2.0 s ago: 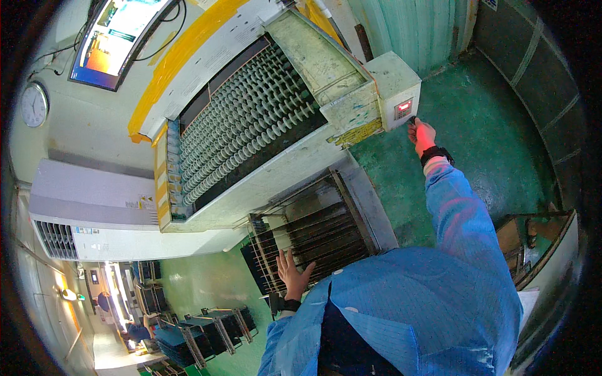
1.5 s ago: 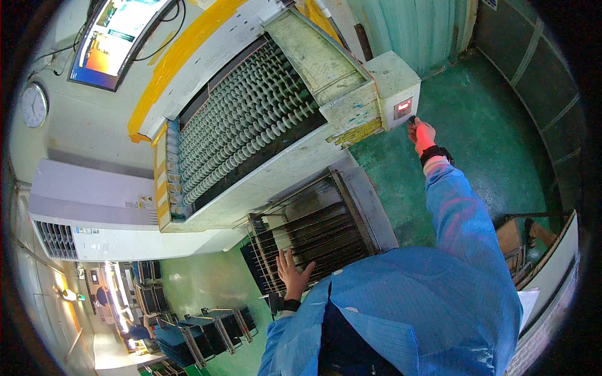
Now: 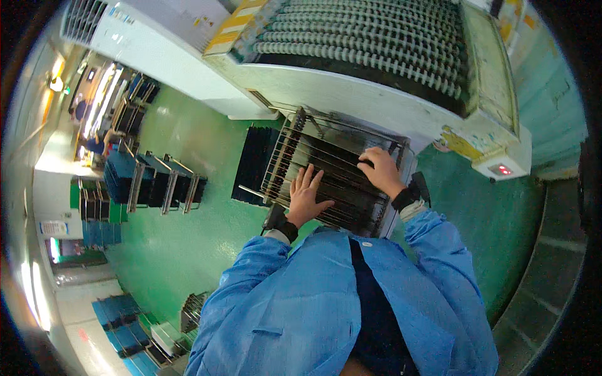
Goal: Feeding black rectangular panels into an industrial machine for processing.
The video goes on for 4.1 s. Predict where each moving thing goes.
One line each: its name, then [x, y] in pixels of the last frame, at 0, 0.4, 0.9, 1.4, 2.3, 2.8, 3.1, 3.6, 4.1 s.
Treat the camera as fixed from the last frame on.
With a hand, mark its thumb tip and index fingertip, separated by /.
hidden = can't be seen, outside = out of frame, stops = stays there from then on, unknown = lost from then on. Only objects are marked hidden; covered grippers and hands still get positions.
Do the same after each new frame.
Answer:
black rectangular panel: hidden [317, 148] [307, 144] [310, 81] [266, 28] [283, 16] [292, 9] [296, 1] outside
black rectangular panel: hidden hidden hidden hidden [401, 54] [386, 26] [387, 20] [387, 11] [387, 4]
left hand: [331, 203]/[321, 171] [333, 201]/[323, 171] [320, 183]/[315, 170] [303, 142]/[306, 139] [270, 47]/[277, 48] [315, 66]/[305, 43] [308, 48]/[302, 33] [312, 39]/[306, 26] [313, 33]/[306, 21]
right hand: [360, 166]/[363, 159] [355, 167]/[357, 162] [357, 162]/[363, 164] [399, 90]/[408, 100] [461, 72]/[465, 73] [391, 77]/[406, 59] [396, 70]/[410, 52] unknown

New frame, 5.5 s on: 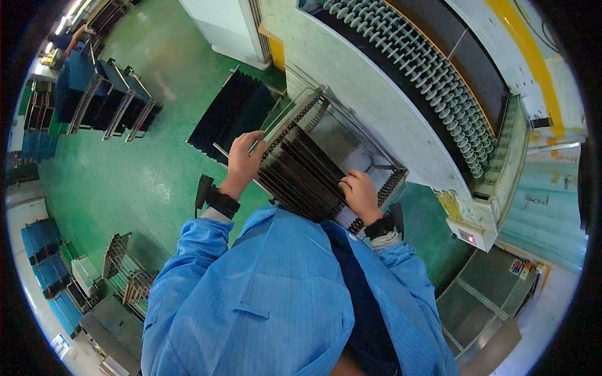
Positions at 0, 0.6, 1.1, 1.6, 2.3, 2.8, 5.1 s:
black rectangular panel: [318, 160] [318, 159] [328, 154] [357, 140] [441, 156] [458, 159] [477, 161]
left hand: [263, 143]/[262, 134] [266, 150]/[264, 142] [274, 140]/[273, 133] [314, 146]/[317, 135] [326, 173]/[318, 168] [350, 191]/[342, 180] [360, 129]/[366, 117]
right hand: [342, 185]/[343, 180] [347, 185]/[350, 189] [362, 184]/[365, 187] [403, 177]/[405, 179] [473, 215]/[470, 213] [483, 230]/[482, 226] [500, 246]/[503, 231]

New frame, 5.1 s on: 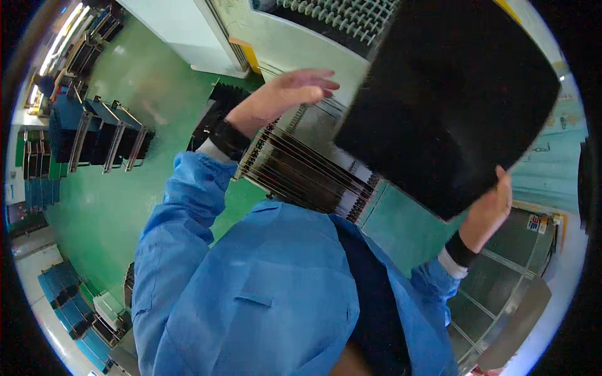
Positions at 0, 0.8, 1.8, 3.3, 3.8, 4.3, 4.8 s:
black rectangular panel: [451, 103] [169, 79] outside outside outside stops
black rectangular panel: hidden [302, 158] [372, 95] [452, 42] [448, 32] [449, 29] [449, 26]
left hand: [320, 100]/[327, 90] [148, 139]/[145, 129] [140, 64]/[145, 54] [349, 41]/[345, 17] [344, 22]/[342, 4] [346, 15]/outside [344, 14]/outside
right hand: [501, 183]/[500, 167] [334, 168]/[337, 171] [427, 146]/[427, 152] [423, 82]/[442, 75] [425, 73]/[443, 65] unknown

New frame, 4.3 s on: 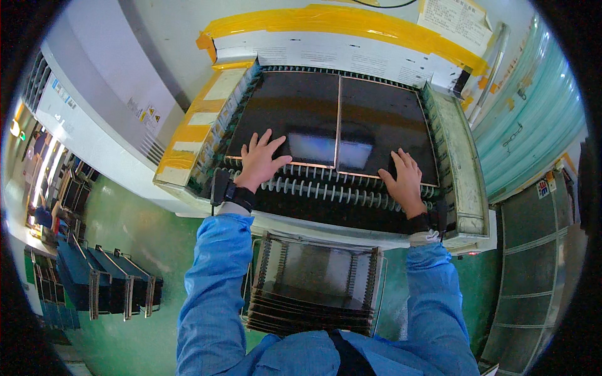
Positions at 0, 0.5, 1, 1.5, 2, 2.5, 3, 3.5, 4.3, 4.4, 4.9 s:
black rectangular panel: [387, 131] [386, 126] [382, 112] stops
black rectangular panel: hidden hidden hidden [299, 317] [294, 314] [297, 308] [326, 254] [286, 294] [256, 229] [255, 222] [261, 198]
black rectangular panel: hidden hidden hidden hidden hidden hidden hidden [379, 255] [378, 222] [380, 214] [380, 195]
left hand: [289, 161]/[282, 139] [287, 161]/[280, 140] [242, 223]/[238, 213] [237, 304]/[233, 298] [244, 307]/[240, 301] [243, 296]/[243, 292] [260, 298]/[267, 291] [241, 288]/[243, 289] [213, 240]/[214, 239] [211, 233]/[212, 235] [215, 217]/[217, 218]

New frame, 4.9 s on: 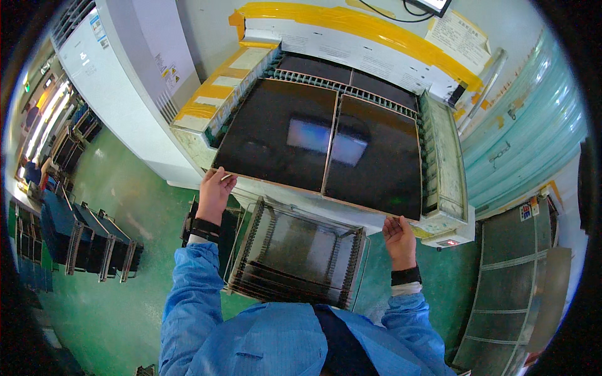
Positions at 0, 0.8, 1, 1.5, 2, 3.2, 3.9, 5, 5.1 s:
black rectangular panel: hidden hidden hidden [282, 277] [282, 278] [314, 239] [292, 218] [270, 175] [270, 173]
black rectangular panel: hidden hidden hidden hidden hidden [297, 191] [352, 181] [370, 190] [373, 187]
left hand: [221, 167]/[222, 169] [221, 156]/[225, 158] [216, 163]/[220, 162] [205, 230]/[209, 229] [205, 264]/[208, 263] [222, 248]/[225, 246] [249, 282]/[251, 272] [211, 218]/[210, 205] [210, 216]/[210, 204]
right hand: [403, 218]/[396, 217] [401, 213]/[391, 216] [390, 219]/[382, 222] [320, 284]/[321, 280] [318, 283]/[322, 277] [380, 255]/[387, 255] [358, 237]/[348, 237] [413, 251]/[409, 251] [416, 250]/[413, 249]

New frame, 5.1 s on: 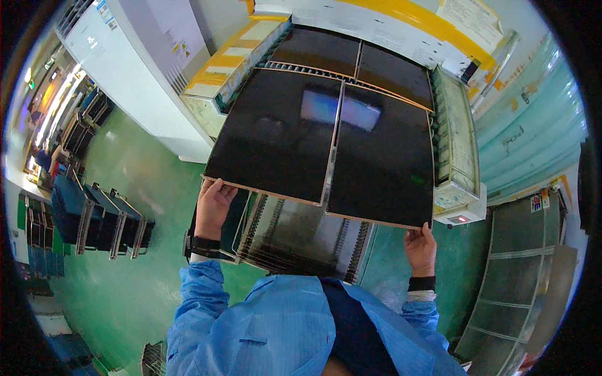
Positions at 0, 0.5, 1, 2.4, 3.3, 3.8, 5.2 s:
black rectangular panel: [279, 133] [285, 122] [289, 117] [298, 107] stops
black rectangular panel: [384, 153] [383, 147] [385, 140] [384, 122] stops
pair of black rectangular panels: hidden hidden hidden hidden [291, 256] [290, 257] [295, 192]
left hand: [219, 181]/[220, 168] [224, 165]/[224, 157] [227, 158]/[228, 147] [224, 172]/[228, 164] [218, 235]/[222, 231] [224, 226]/[228, 223] [240, 247]/[237, 248]
right hand: [427, 224]/[423, 223] [417, 217]/[415, 215] [417, 212]/[414, 210] [406, 192]/[397, 192] [324, 263]/[326, 257] [327, 264]/[326, 261] [353, 223]/[348, 224]

